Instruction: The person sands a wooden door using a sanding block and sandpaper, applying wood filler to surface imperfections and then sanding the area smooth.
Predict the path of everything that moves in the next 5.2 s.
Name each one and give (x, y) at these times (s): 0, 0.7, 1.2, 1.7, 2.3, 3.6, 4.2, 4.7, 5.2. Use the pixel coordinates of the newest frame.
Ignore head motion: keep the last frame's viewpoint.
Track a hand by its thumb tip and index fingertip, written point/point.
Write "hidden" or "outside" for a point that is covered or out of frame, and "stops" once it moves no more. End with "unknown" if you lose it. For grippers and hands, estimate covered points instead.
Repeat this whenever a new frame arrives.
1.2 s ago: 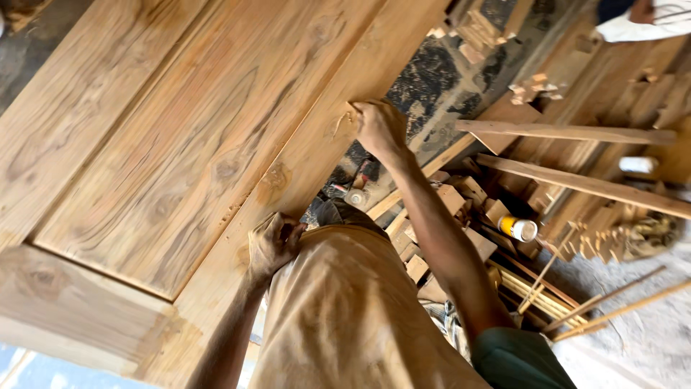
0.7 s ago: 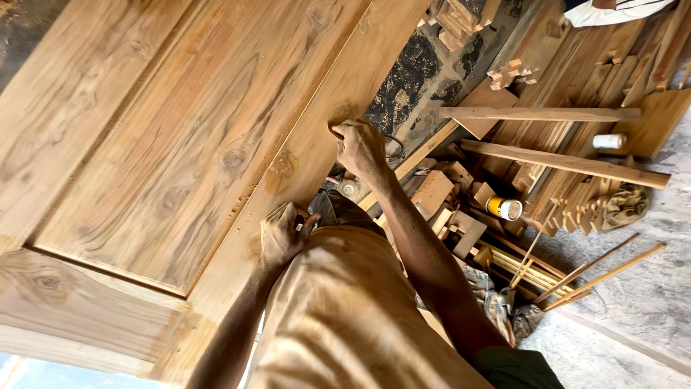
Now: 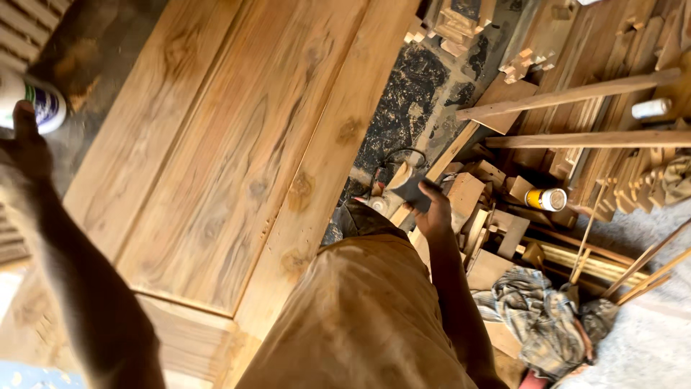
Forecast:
white tub with blue lid: hidden (44, 100) (256, 26) (267, 5) (266, 2) (258, 8) stops
flat dark putty scraper: (409, 186) (448, 178) (450, 55) outside outside outside outside outside outside
right hand: (425, 183)/(420, 178) (462, 179)/(455, 171) (463, 54)/(452, 50) (422, 8)/outside outside outside outside outside outside

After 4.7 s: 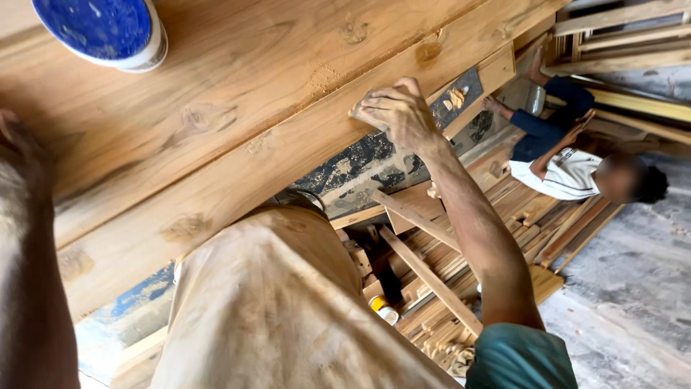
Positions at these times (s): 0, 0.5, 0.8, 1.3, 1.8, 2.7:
flat dark putty scraper: (361, 112) (382, 135) (291, 155) (254, 162) (263, 177) (265, 161)
right hand: (373, 110)/(367, 111) (395, 128)/(375, 136) (307, 162)/(295, 153) (268, 181)/(248, 159) (281, 183)/(268, 173) (271, 181)/(261, 161)

